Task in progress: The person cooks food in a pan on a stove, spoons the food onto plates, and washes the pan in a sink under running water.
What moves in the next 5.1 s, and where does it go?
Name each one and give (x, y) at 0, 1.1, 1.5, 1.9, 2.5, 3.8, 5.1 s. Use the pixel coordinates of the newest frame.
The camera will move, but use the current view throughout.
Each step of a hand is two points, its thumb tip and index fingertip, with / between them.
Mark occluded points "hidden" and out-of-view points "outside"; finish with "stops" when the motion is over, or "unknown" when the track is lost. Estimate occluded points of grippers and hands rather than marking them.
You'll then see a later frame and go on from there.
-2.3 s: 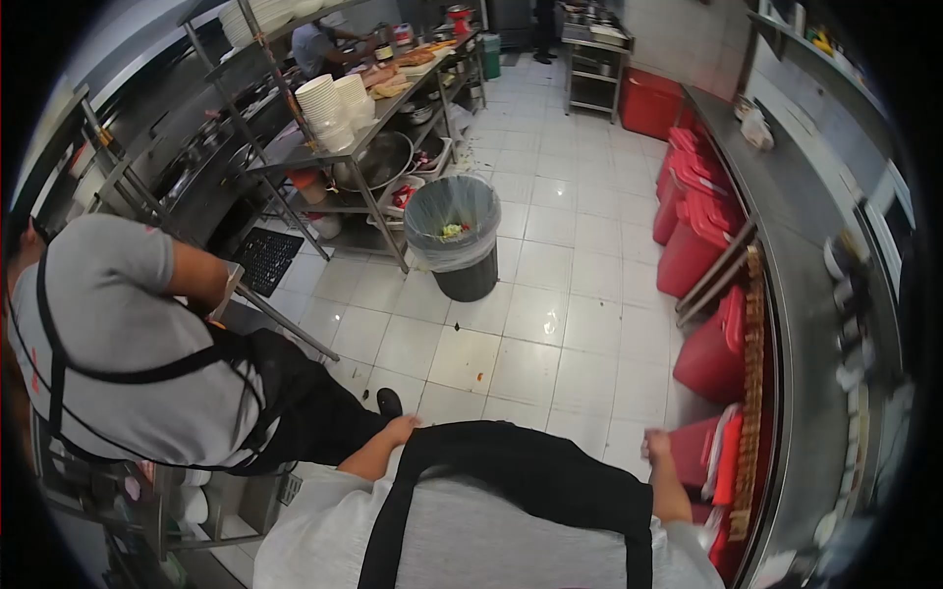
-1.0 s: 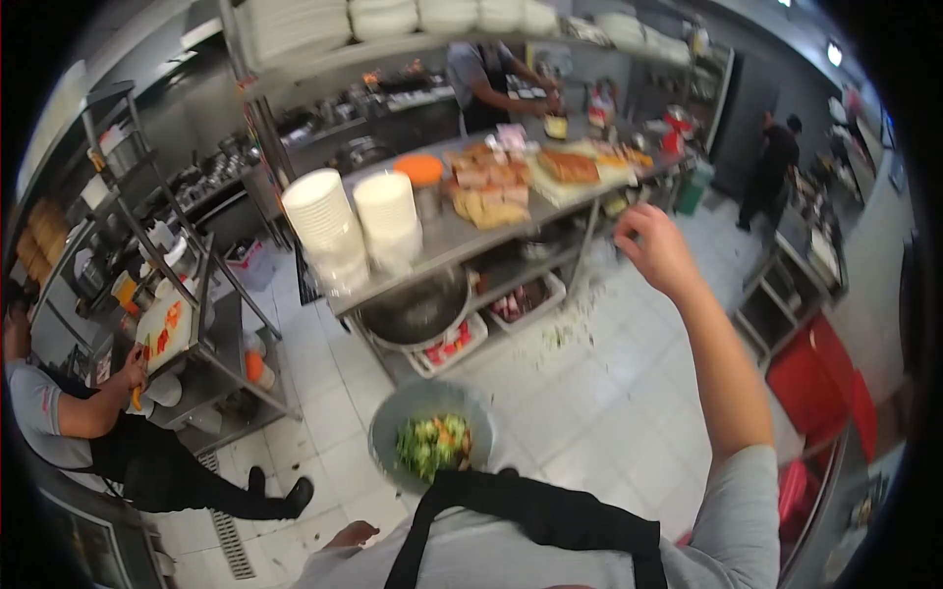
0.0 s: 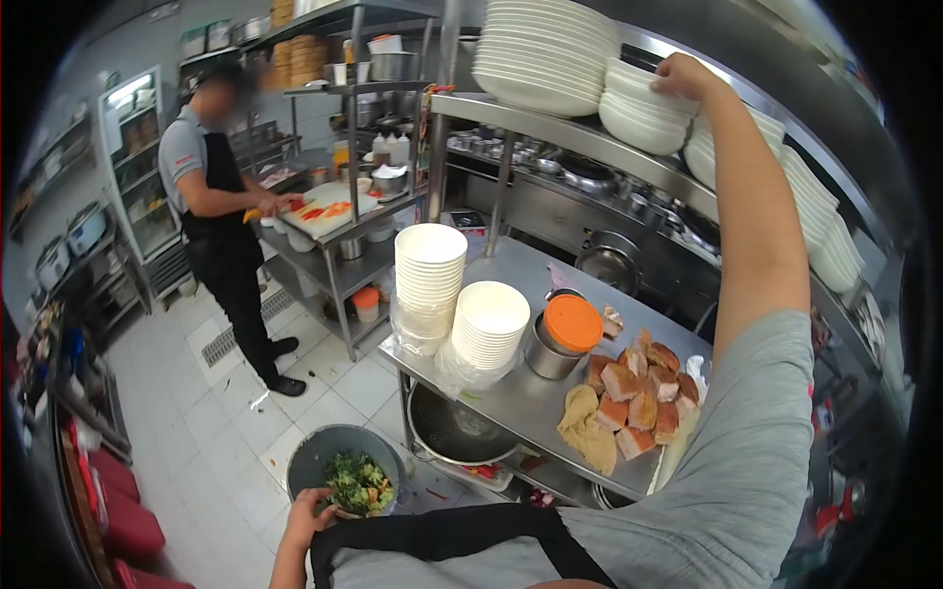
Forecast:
white square bowl: (648, 82) (489, 397) (325, 491) (268, 572) (224, 580) (66, 384) (118, 230)
left hand: (336, 510)/(330, 495) (445, 390)/(486, 364) (340, 528)/(315, 488) outside/(266, 571) outside/(224, 587) (87, 431)/(91, 433) (108, 242)/(116, 245)
right hand: (658, 89)/(659, 82) (535, 430)/(557, 407) (643, 69)/(644, 56) (650, 74)/(657, 68) outside (91, 403)/(87, 403) (128, 247)/(131, 246)

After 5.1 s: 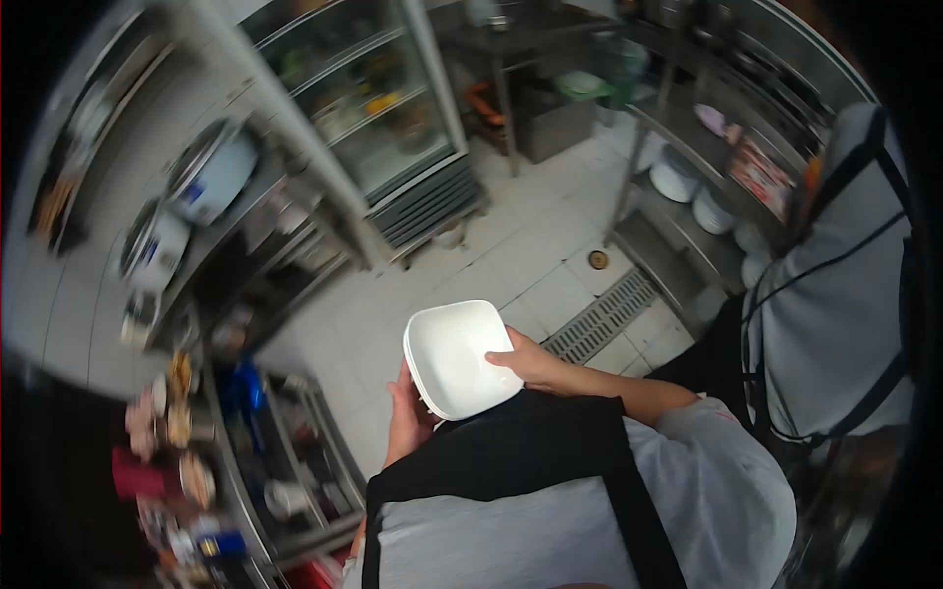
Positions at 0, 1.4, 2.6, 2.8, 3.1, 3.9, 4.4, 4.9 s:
white square bowl: (463, 358) (609, 63) (746, 110) (746, 112) (743, 122) (741, 93) stops
left hand: (386, 380)/(413, 352) (539, 78)/(537, 82) (679, 39)/(679, 41) (692, 53)/(693, 56) (711, 48)/(710, 45) (728, 53)/(725, 52) (716, 38)/(716, 39) (725, 42)/(726, 44)
right hand: (486, 358)/(477, 334) (605, 64)/(604, 70) (740, 106)/(743, 110) (738, 109)/(738, 117) (738, 118)/(735, 131) (743, 71)/(746, 74) (771, 63)/(769, 54) (758, 57)/(761, 59)

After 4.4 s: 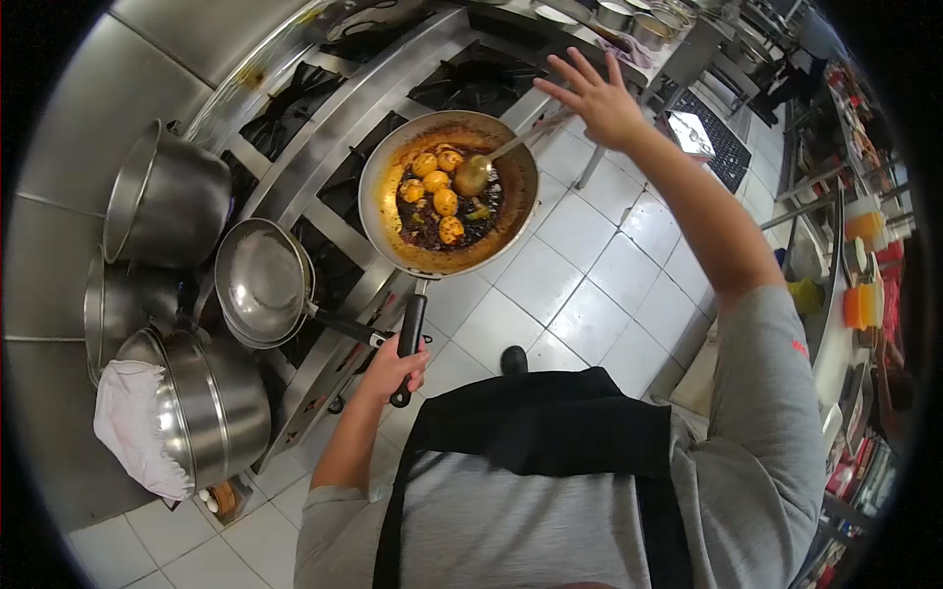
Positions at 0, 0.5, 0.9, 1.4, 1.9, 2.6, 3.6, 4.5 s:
frying pan with black handle: (448, 193) (648, 225) (758, 290) (798, 314) (828, 323) (867, 370) (849, 356) (839, 319)
long metal serving spoon: (508, 147) (508, 147) (799, 325) (810, 369) (835, 375) (875, 425) (844, 453) (857, 331)
pair of sauce-glazed eggs: hidden hidden hidden (815, 331) (840, 343) (867, 407) (824, 431) (824, 431)
left hand: (428, 356)/(421, 350) (565, 365)/(556, 354) (692, 371)/(684, 364) (746, 354)/(743, 343) (792, 307)/(790, 301) (841, 347)/(838, 342) (829, 341)/(826, 337) (823, 339)/(821, 332)
right hand: (597, 115)/(540, 78) (784, 305)/(782, 290) (811, 391)/(812, 369) (808, 411)/(810, 394) (825, 414)/(824, 405) (848, 465)/(850, 457) (821, 482)/(823, 478) (827, 454)/(828, 462)

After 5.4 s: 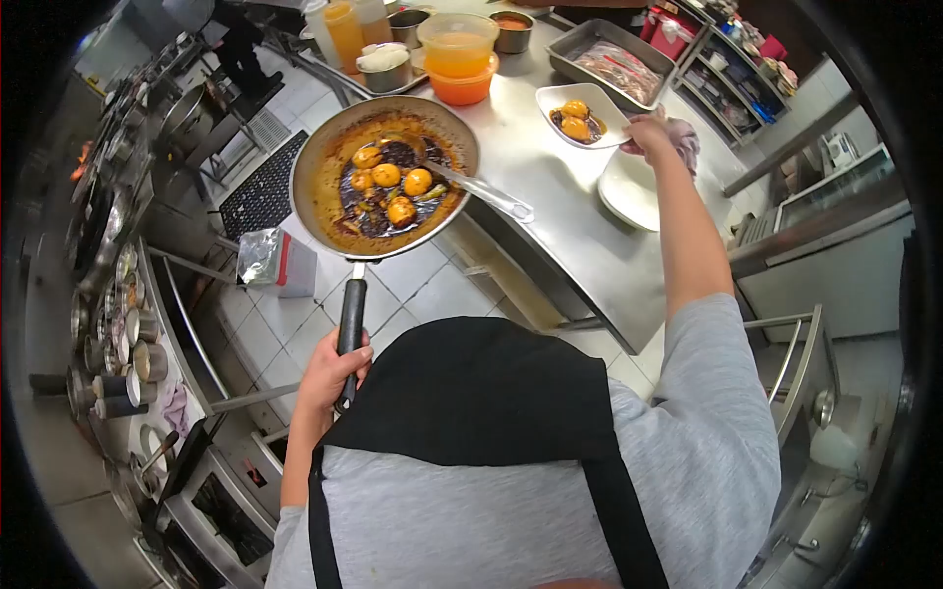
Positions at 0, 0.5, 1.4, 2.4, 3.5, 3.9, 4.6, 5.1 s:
frying pan with black handle: (385, 177) (399, 169) (435, 170) (471, 172) (491, 170) (490, 172) (494, 161) (500, 161)
long metal serving spoon: (471, 186) (471, 186) (501, 215) (606, 216) (633, 214) (555, 243) (610, 201) (672, 220)
pair of sauce-glazed eggs: hidden (411, 174) (451, 166) (577, 125) (661, 186) stops
left hand: (371, 351)/(365, 344) (366, 334)/(362, 327) (395, 335)/(388, 327) (381, 325)/(380, 315) (395, 329)/(393, 316) (387, 324)/(386, 314) (389, 316)/(388, 306) (395, 334)/(393, 320)
right hand: (622, 130)/(623, 125) (565, 127)/(582, 134) (537, 251)/(541, 225) (649, 289)/(656, 259) (670, 291)/(678, 261) (598, 292)/(606, 264) (667, 276)/(667, 246) (693, 272)/(697, 256)

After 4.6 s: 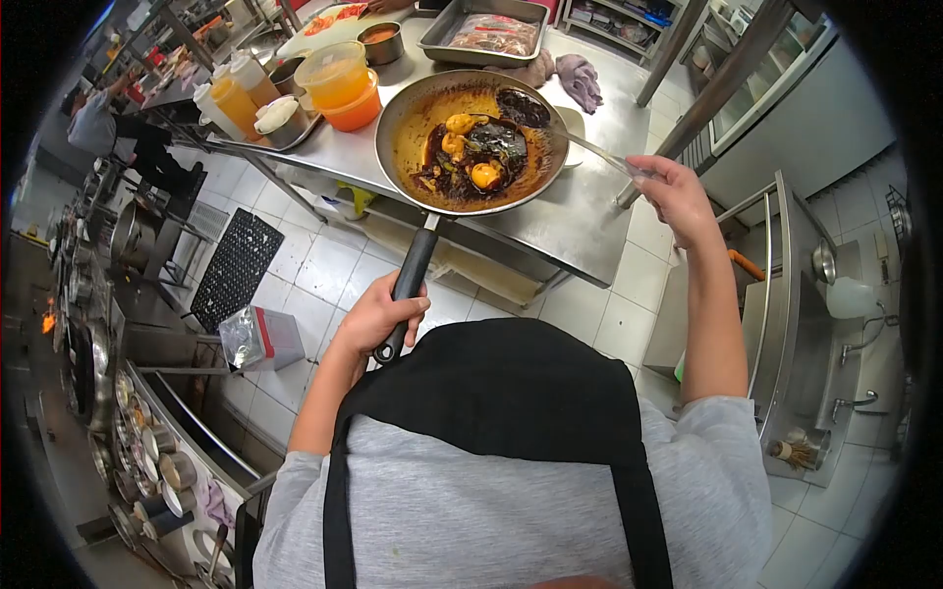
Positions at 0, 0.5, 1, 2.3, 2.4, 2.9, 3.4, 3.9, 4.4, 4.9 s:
white square bowl: (569, 135) (569, 135) (569, 135) (569, 135) (569, 135) (569, 135) (569, 135) (569, 135) (569, 135) (598, 120)
frying pan with black handle: (471, 141) (475, 141) (466, 139) (452, 127) (451, 126) (446, 129) (444, 130) (443, 126) (458, 121) (441, 117)
long metal serving spoon: (575, 140) (613, 145) (634, 146) (520, 115) (509, 122) (513, 136) (536, 95) (551, 84) (490, 149) (481, 154)
left hand: (429, 304)/(422, 298) (442, 315)/(433, 306) (454, 304)/(445, 300) (469, 273)/(458, 273) (468, 274)/(456, 274) (462, 275)/(452, 276) (458, 271)/(449, 270) (457, 269)/(448, 269) (470, 272)/(459, 269) (488, 255)/(475, 253)
right hand: (639, 183)/(628, 162) (655, 180)/(652, 167) (675, 177)/(670, 170) (578, 130)/(567, 113) (561, 143)/(550, 125) (570, 145)/(561, 137) (579, 112)/(575, 101) (596, 112)/(588, 101) (556, 157)/(547, 148) (624, 135)/(630, 134)

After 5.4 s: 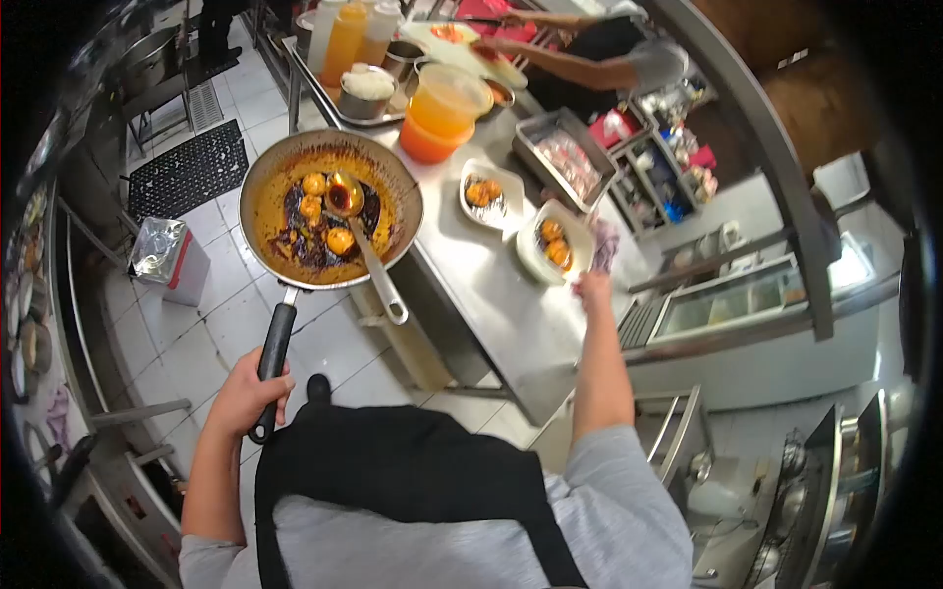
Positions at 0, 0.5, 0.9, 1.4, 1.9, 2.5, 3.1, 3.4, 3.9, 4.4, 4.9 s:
white square bowl: (557, 244) (547, 323) (449, 369) stops
white square bowl: (536, 262) (430, 326) (430, 326) (430, 326) (430, 326) (430, 326) (430, 326) (430, 326) (430, 326) (430, 326) hidden
frying pan with black handle: (330, 208) (346, 220) (335, 237) (312, 260) (342, 242) (372, 247) (359, 251) (315, 261) (310, 252) (342, 246) (369, 258)
long metal serving spoon: (368, 253) (368, 253) (368, 253) (420, 247) (466, 291) (418, 308) (489, 286) (507, 289) (512, 298) (423, 314) (392, 282)
pair of sauce-glazed eggs: (556, 243) (536, 322) (454, 357) (454, 357) (454, 357) (454, 357) (454, 357) (454, 357) (454, 357) (454, 357) hidden
left hand: (292, 383)/(284, 372) (271, 390)/(265, 377) (254, 398)/(252, 381) (224, 394)/(226, 378) (248, 369)/(250, 352) (275, 368)/(274, 352) (258, 374)/(259, 359) (224, 396)/(226, 380) (223, 391)/(224, 375) (255, 378)/(255, 360) (272, 385)/(273, 367)
right hand: (581, 271)/(581, 273) (576, 354)/(580, 347) (504, 352)/(529, 345) (436, 326)/(442, 294) (480, 360)/(485, 333) (408, 372)/(422, 339) (494, 364)/(507, 334) (509, 361)/(525, 333) (506, 373)/(519, 343) (437, 386)/(447, 350) (384, 352)/(398, 323)

